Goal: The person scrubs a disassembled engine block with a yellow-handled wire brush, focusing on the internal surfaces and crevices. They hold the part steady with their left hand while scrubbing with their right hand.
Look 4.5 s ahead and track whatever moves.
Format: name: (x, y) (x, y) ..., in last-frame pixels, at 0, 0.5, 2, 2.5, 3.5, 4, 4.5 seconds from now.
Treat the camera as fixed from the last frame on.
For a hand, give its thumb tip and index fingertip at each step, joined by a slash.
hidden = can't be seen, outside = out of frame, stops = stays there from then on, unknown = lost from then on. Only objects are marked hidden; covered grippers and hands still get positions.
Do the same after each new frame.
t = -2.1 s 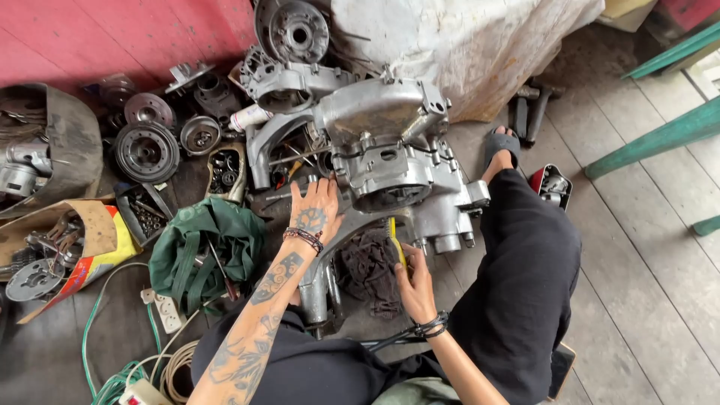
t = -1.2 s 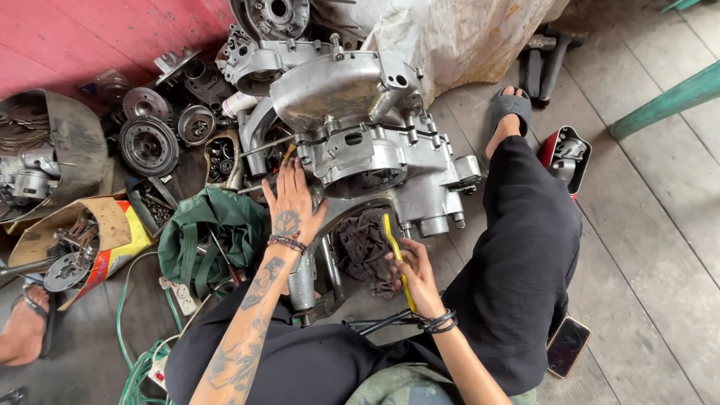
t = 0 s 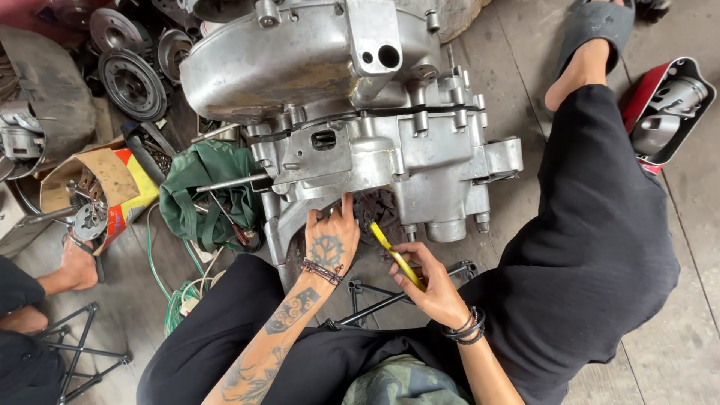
yellow-handled wire brush: (395, 255) (392, 249) (381, 209) (372, 232) (371, 226) (447, 254) (460, 254)
dark dirty rag: (378, 214) (378, 214) (370, 208) (381, 197) stops
left hand: (349, 221)/(346, 190) (343, 229)/(351, 199) (292, 222)/(287, 214) (299, 224)/(296, 218) (345, 167)/(310, 162) (341, 171)/(318, 169) (353, 172)/(303, 170)
right hand: (398, 275)/(393, 248) (398, 267)/(392, 243) (380, 213)/(387, 225) (366, 244)/(354, 237) (370, 225)/(358, 216) (439, 250)/(422, 232) (452, 251)/(431, 238)

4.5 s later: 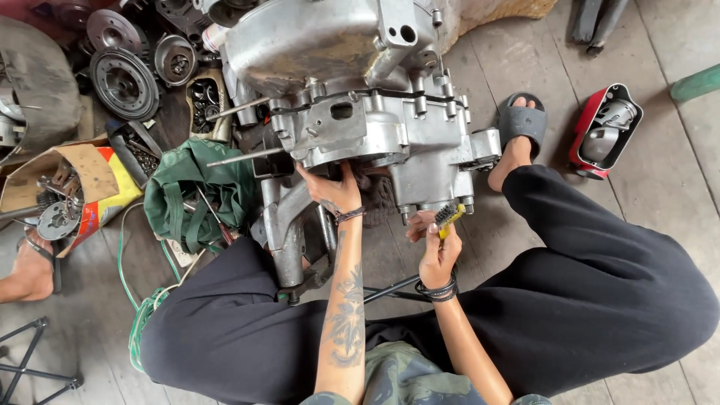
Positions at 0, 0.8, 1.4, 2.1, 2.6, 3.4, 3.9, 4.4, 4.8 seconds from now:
yellow-handled wire brush: (444, 226) (430, 227) (441, 232) (435, 228) (434, 228) (428, 226) (426, 217) (430, 220) (384, 201)
left hand: (343, 163)/(296, 159) (352, 154)/(306, 152) (339, 157)/(310, 154) (300, 156)/(276, 148) (297, 150)/(266, 139) (320, 140)/(292, 144) (325, 152)/(287, 155) (329, 155)/(289, 148) (356, 213)/(351, 199)
right hand: (438, 223)/(418, 214) (422, 223)/(403, 216) (430, 228)/(410, 222) (428, 225)/(407, 221) (427, 224)/(406, 220) (421, 222)/(400, 218) (418, 214)/(398, 211) (422, 216)/(403, 213) (399, 215)/(387, 198)

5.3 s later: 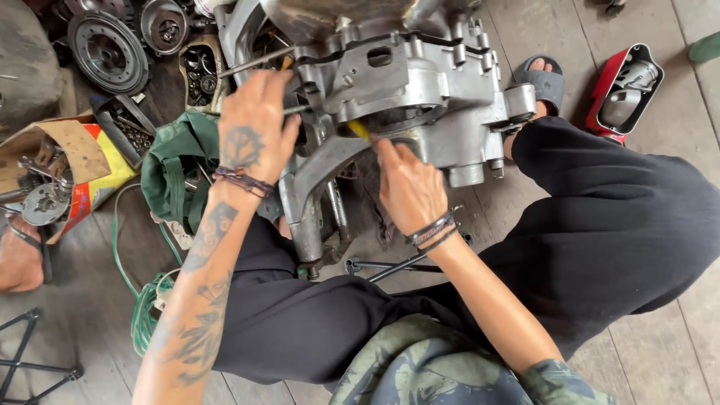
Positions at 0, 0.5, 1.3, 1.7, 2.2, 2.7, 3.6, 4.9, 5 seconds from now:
yellow-handled wire brush: (364, 135) (371, 160) (377, 121) (382, 121) (369, 127) (378, 123) (375, 130) stops
left hand: (291, 117)/(287, 73) (298, 128)/(300, 91) (306, 131)/(301, 94) (307, 135)/(303, 104) (306, 130)/(300, 96) stops
right hand: (392, 163)/(381, 136) (394, 181)/(381, 161) (393, 134)/(389, 127) (397, 123)/(390, 116) (394, 133)/(379, 123) (400, 135)/(387, 119) (383, 143)/(384, 132) stops

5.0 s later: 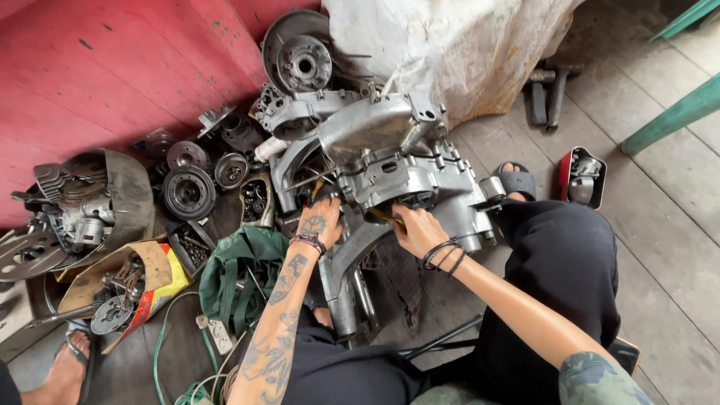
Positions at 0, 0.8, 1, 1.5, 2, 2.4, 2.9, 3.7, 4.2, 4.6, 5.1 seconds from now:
yellow-handled wire brush: (389, 217) (387, 221) (387, 227) (393, 230) (402, 215) (392, 217) (416, 228) (423, 214) (421, 222) (431, 215) (401, 236)
right hand: (396, 224)/(395, 217) (394, 231)/(392, 236) (394, 234)/(395, 239) (395, 235)/(399, 240) (407, 225)/(401, 232) (395, 225)/(396, 231) (410, 230)/(412, 228) (414, 216)/(411, 211) (413, 222)/(405, 218) (417, 220)/(418, 209) (413, 245)/(400, 251)

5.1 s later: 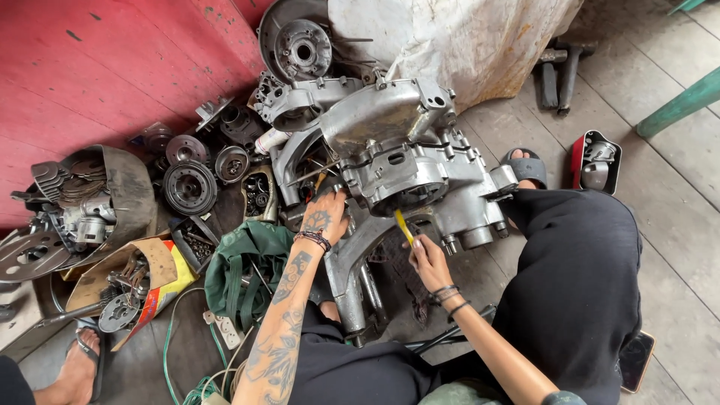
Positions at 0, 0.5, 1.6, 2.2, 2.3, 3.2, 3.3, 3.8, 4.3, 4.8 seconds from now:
yellow-handled wire brush: (406, 231) (409, 234) (418, 217) (429, 205) (434, 204) (416, 214) (415, 212) (416, 211) stops
right hand: (418, 240)/(406, 246) (412, 226)/(404, 236) (422, 219)/(420, 218) (423, 204)/(424, 205) (432, 203)/(432, 204) (419, 215)/(417, 218) (419, 212)/(416, 218) (420, 208)/(417, 213) (423, 204)/(419, 205) (421, 202)/(418, 201)

